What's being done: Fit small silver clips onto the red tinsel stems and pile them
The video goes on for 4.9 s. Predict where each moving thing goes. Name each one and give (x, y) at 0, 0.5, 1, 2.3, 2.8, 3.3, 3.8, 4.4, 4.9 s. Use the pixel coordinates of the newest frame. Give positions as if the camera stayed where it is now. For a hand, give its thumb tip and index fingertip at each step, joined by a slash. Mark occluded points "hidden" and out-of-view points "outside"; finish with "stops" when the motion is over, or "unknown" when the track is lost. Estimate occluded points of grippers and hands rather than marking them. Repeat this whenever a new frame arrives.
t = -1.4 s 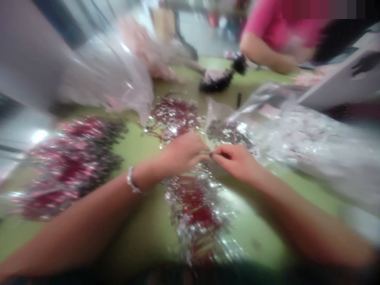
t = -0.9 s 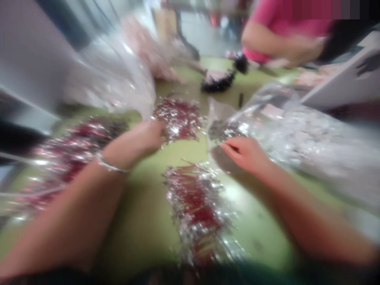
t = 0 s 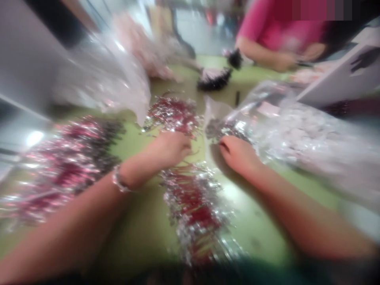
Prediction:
red tinsel stem: (190, 146) (193, 136) (201, 147) hidden hidden hidden hidden hidden hidden
red tinsel stem: hidden hidden hidden (160, 136) (164, 136) (166, 121) (199, 145) (201, 149) (203, 158)
small silver clip: hidden hidden hidden hidden hidden hidden (211, 144) (210, 148) (208, 158)
left hand: (191, 149)/(188, 152) (194, 143)/(194, 144) (205, 149)/(201, 158) (153, 138)/(161, 136) (152, 143)/(154, 146) (168, 121)/(168, 128) (201, 148)/(204, 150) (202, 150)/(204, 154) (201, 161)/(204, 162)
right hand: (221, 145)/(219, 148) (218, 150)/(220, 155) (215, 148)/(208, 149) (221, 144)/(228, 156) (230, 136)/(242, 146) (221, 143)/(219, 145) (216, 148)/(213, 149) (216, 150)/(211, 153) (211, 159)/(213, 164)

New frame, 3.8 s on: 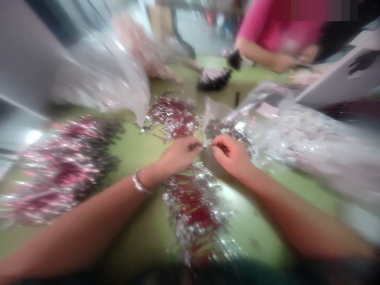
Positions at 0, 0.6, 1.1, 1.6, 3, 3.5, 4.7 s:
red tinsel stem: (199, 145) (201, 149) (202, 158) hidden hidden hidden hidden
small silver clip: (211, 145) (210, 149) (208, 159) hidden hidden hidden hidden
left hand: (201, 149)/(204, 150) (201, 151)/(204, 154) (201, 162)/(203, 162) unknown
right hand: (216, 148)/(213, 149) (215, 151)/(211, 153) (210, 159)/(213, 165) (213, 152)/(218, 161) (214, 148)/(211, 150) (213, 153)/(214, 159) (210, 151)/(210, 158)

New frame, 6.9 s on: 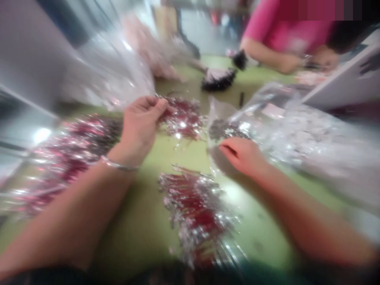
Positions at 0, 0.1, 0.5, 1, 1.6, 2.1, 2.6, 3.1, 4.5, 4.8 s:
red tinsel stem: (165, 105) (167, 107) (175, 115) (206, 150) (208, 159) (192, 168) hidden hidden hidden hidden
small silver clip: (219, 146) (218, 148) (219, 145) (214, 150) (214, 160) hidden hidden hidden hidden hidden
red tinsel stem: hidden hidden hidden hidden hidden (198, 136) (201, 146) (201, 149) hidden hidden
right hand: (223, 148)/(219, 149) (222, 148)/(218, 150) (223, 147)/(218, 149) (218, 151)/(214, 154) (216, 160)/(217, 167) (212, 164)/(214, 172) (228, 144)/(228, 147) (226, 143)/(226, 148) (217, 151)/(225, 163) (231, 137)/(240, 150)

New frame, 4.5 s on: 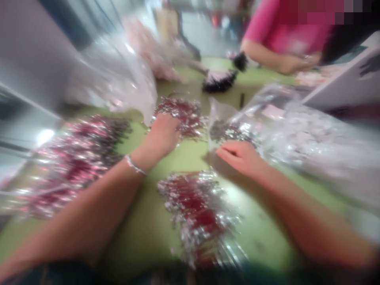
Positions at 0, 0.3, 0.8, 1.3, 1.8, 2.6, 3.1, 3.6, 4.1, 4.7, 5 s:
red tinsel stem: hidden (181, 129) (178, 119) (177, 106) (201, 136) (202, 134) (203, 142) (208, 153) (209, 152) (211, 150) (209, 149)
left hand: (178, 132)/(180, 133) (182, 129)/(182, 133) (179, 119)/(179, 119) (182, 114)/(181, 109) (211, 138)/(206, 137) (203, 130)/(199, 129) (206, 138)/(205, 137) (214, 149)/(211, 152) (211, 150)/(208, 155) (210, 150)/(211, 153) (209, 153)/(208, 157)
right hand: (218, 152)/(226, 163) (232, 138)/(240, 150) (225, 150)/(225, 155) (226, 145)/(220, 144) (210, 149)/(205, 148) (214, 152)/(211, 158) (210, 157)/(212, 164) (211, 156)/(214, 162) (210, 157)/(212, 163) (211, 155)/(219, 163) (214, 151)/(213, 152)

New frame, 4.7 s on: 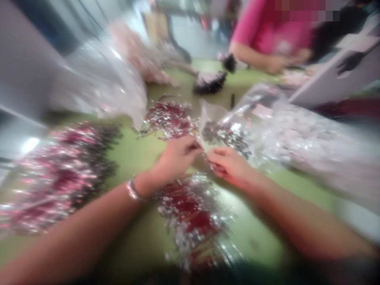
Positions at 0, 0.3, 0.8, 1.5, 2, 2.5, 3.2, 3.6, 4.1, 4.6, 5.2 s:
left hand: (202, 151)/(203, 154) (201, 154)/(201, 158) (204, 154)/(204, 156) (203, 148)/(200, 149) (192, 144)/(194, 146) (197, 144)/(197, 140) (207, 146)/(209, 146) (208, 164)/(214, 145) (201, 143)/(204, 147) (202, 150)/(203, 154) (204, 154)/(203, 162)
right hand: (203, 156)/(211, 164) (206, 153)/(205, 154) (213, 144)/(212, 147) (202, 157)/(207, 167) (209, 155)/(211, 166) (203, 157)/(209, 165) (199, 160)/(209, 164) (203, 151)/(210, 157) (198, 167)/(207, 178) (211, 147)/(208, 144) (211, 147)/(212, 156)

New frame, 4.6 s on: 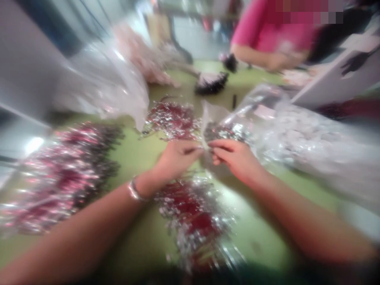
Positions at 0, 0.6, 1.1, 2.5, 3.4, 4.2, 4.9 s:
red tinsel stem: (203, 149) (203, 152) (204, 162) hidden hidden hidden hidden
small silver clip: (208, 146) (210, 151) (209, 162) hidden hidden hidden hidden
red tinsel stem: hidden hidden hidden (200, 152) (202, 161) hidden hidden
small silver clip: hidden hidden hidden (206, 150) (207, 161) hidden hidden
left hand: (203, 151)/(204, 155) (206, 155)/(204, 163) (199, 164)/(198, 169) (202, 154)/(195, 165) (195, 166)/(198, 168) (193, 142)/(190, 148) (188, 132)/(188, 140)
right hand: (213, 148)/(209, 145) (212, 148)/(213, 157) (207, 160)/(212, 172) (210, 153)/(205, 156) (210, 163)/(210, 169) (222, 143)/(222, 144) (218, 145)/(218, 146)

